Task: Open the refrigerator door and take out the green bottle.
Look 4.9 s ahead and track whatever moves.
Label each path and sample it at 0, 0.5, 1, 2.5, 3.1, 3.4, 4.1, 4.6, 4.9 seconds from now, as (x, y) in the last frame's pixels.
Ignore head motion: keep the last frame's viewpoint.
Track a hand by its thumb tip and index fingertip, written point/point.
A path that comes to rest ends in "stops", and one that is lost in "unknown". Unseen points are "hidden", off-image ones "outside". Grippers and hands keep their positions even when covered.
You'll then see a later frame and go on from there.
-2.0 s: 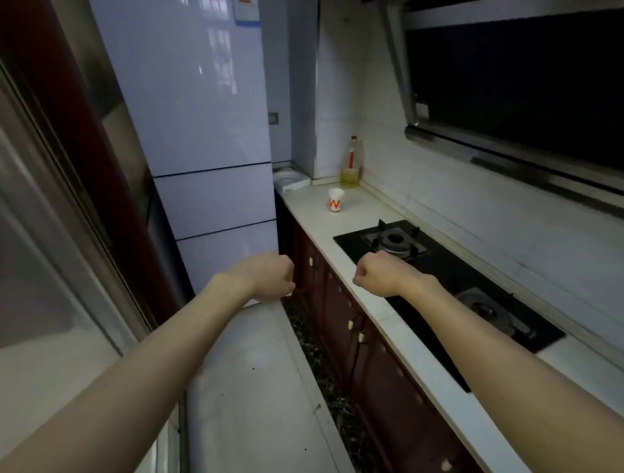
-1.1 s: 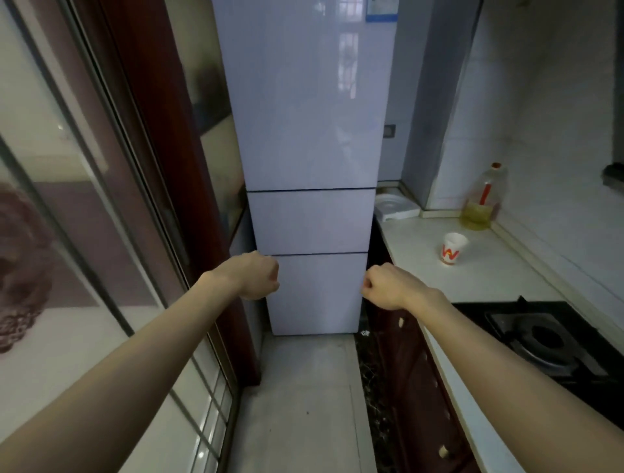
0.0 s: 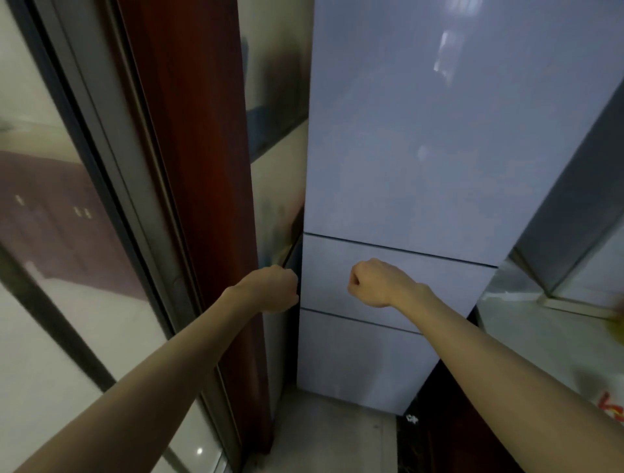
upper refrigerator door: (439, 112) (439, 112) (383, 131) (484, 148) outside outside outside outside outside
left hand: (296, 292)/(289, 297) (296, 242)/(290, 245) (292, 236)/(283, 242) (327, 306)/(330, 301) (378, 343)/(408, 311) (429, 379)/(453, 347) (447, 310)/(445, 307) (421, 187)/(418, 190) (418, 143)/(414, 147)
right hand: (359, 283)/(363, 289) (321, 227)/(320, 229) (306, 192)/(309, 185) (344, 292)/(344, 281) (426, 352)/(434, 322) (462, 375)/(470, 342) (565, 348)/(564, 360) (484, 179)/(497, 187) (468, 138)/(478, 142)

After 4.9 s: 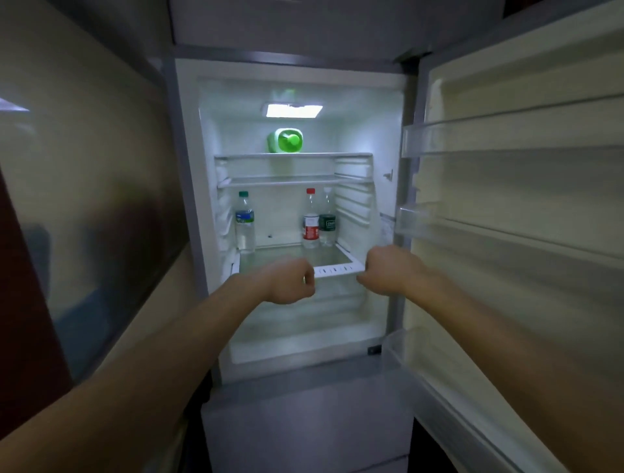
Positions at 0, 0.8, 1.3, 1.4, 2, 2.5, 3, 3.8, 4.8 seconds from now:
large green drink bottle: (286, 140) (286, 140) (286, 140) (294, 140) (295, 141) (298, 138) (299, 139) (294, 127) (302, 285)
green bottle cap: (292, 140) (292, 140) (292, 140) (294, 141) (295, 138) (295, 136) (300, 137) (292, 120) (308, 225)
left hand: (313, 286)/(310, 289) (296, 178)/(296, 182) (297, 146)/(295, 133) (296, 146)/(295, 132) (292, 144)/(300, 136) (300, 143)/(299, 130) (310, 160)/(294, 117) (302, 145)/(286, 109) (325, 265)/(297, 235)
right hand: (359, 271)/(370, 274) (317, 173)/(327, 174) (313, 167)/(315, 174) (305, 173)/(306, 173) (304, 186)/(303, 180) (306, 187)/(305, 183) (308, 188)/(307, 183) (311, 191)/(307, 182) (343, 277)/(349, 281)

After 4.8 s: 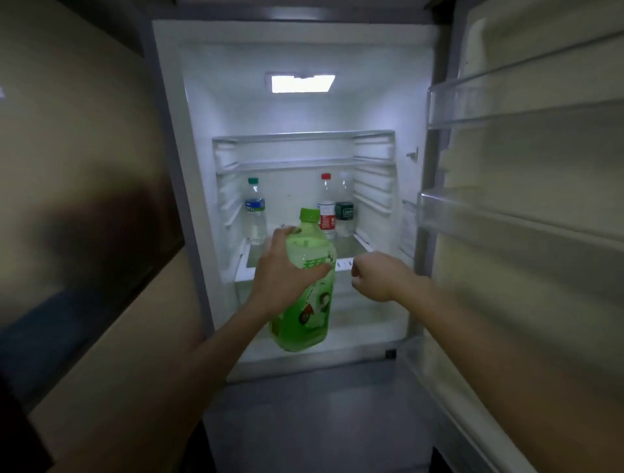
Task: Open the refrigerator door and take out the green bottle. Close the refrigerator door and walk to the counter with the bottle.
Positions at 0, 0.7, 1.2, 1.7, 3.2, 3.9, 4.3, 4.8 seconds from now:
upper refrigerator door: (531, 219) (531, 219) (531, 219) outside (327, 251) (318, 241) (324, 252) (337, 279)
large green drink bottle: (305, 286) outside outside hidden outside (221, 437) (235, 401) (311, 417)
green bottle cap: (310, 216) (435, 398) outside outside outside (211, 357) (237, 338) (321, 360)
left hand: (330, 263)/(298, 227) outside/(414, 404) outside unknown
right hand: (354, 276)/(361, 281) outside unknown

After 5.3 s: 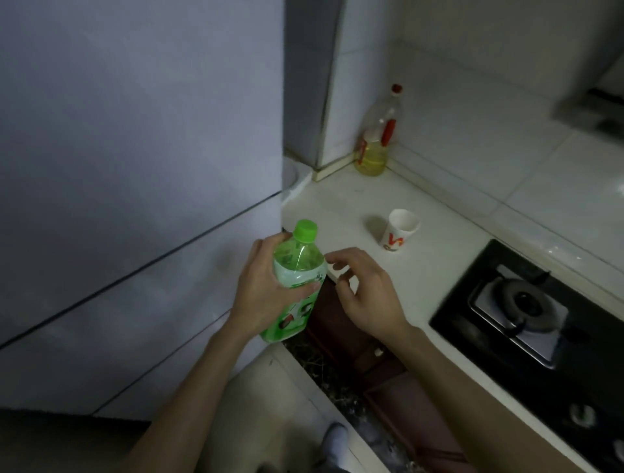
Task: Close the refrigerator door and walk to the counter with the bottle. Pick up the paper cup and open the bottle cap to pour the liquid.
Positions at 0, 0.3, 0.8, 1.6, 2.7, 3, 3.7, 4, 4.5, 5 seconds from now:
large green drink bottle: (294, 287) (362, 262) (389, 225) (367, 203) (486, 335) outside outside outside outside hidden
green bottle cap: (305, 231) (375, 214) (401, 191) (380, 180) (526, 315) outside outside outside hidden hidden
white paper cup with red logo: (399, 229) (399, 229) (399, 229) (402, 225) (559, 390) outside outside hidden hidden hidden
left hand: (320, 286)/(298, 238) (383, 262)/(368, 219) (405, 228)/(397, 194) (379, 209)/(375, 181) (500, 355)/(516, 312) outside outside outside unknown
right hand: (345, 281)/(327, 258) (405, 262)/(389, 241) (419, 234)/(411, 215) (385, 228)/(407, 217) (522, 375)/(566, 388) outside outside outside unknown

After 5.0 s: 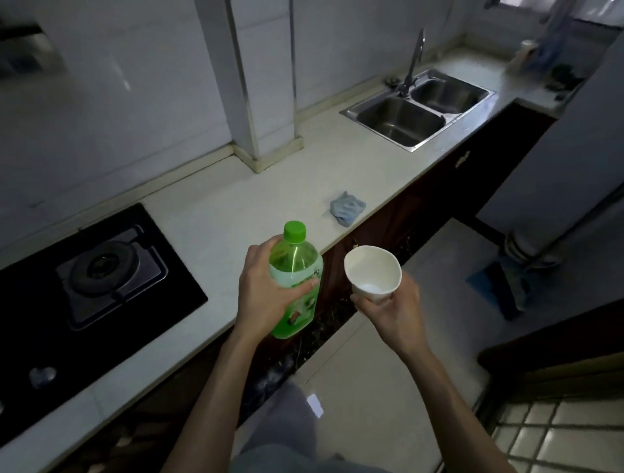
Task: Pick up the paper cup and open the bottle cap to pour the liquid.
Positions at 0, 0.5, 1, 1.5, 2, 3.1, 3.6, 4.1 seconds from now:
large green drink bottle: (294, 285) (305, 197) (287, 179) (297, 167) (291, 158) (289, 135) (292, 143) (287, 139)
green bottle cap: (294, 231) (303, 167) (279, 155) (273, 148) (272, 137) (283, 95) (299, 97) (294, 103)
white paper cup with red logo: (372, 274) (343, 190) (310, 164) (298, 174) (306, 149) stops
left hand: (315, 282)/(289, 238) (322, 198)/(296, 169) (301, 178)/(273, 159) (306, 160)/(271, 155) (302, 154)/(269, 143) (313, 138)/(264, 123) (309, 149)/(280, 124) (306, 144)/(275, 119)
right hand: (351, 295)/(374, 262) (336, 213)/(350, 194) (307, 185)/(315, 172) (301, 193)/(298, 174) (313, 135)/(311, 135) (271, 93)/(298, 93) (287, 90)/(309, 104) (287, 99)/(293, 109)

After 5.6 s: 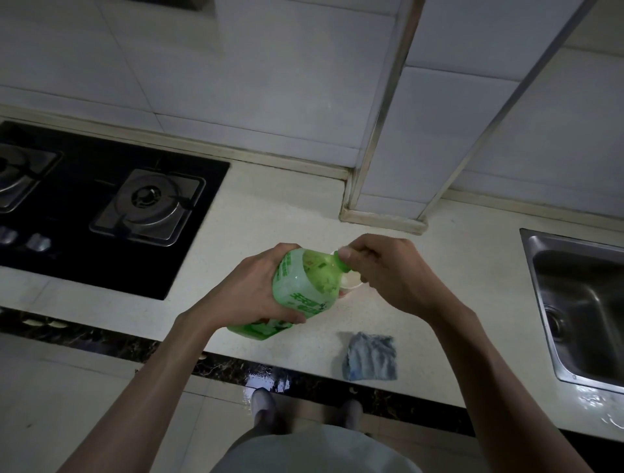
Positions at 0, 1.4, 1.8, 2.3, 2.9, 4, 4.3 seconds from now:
green bottle cap: (343, 259) (384, 277) (392, 279) (388, 282) (387, 286) stops
left hand: (307, 322)/(308, 256) (304, 305)/(299, 251) (311, 304)/(308, 248) (306, 308)/(305, 250) stops
right hand: (339, 249)/(339, 251) (375, 277)/(377, 267) (383, 279)/(386, 270) (379, 282)/(382, 273) (378, 287)/(379, 278) stops

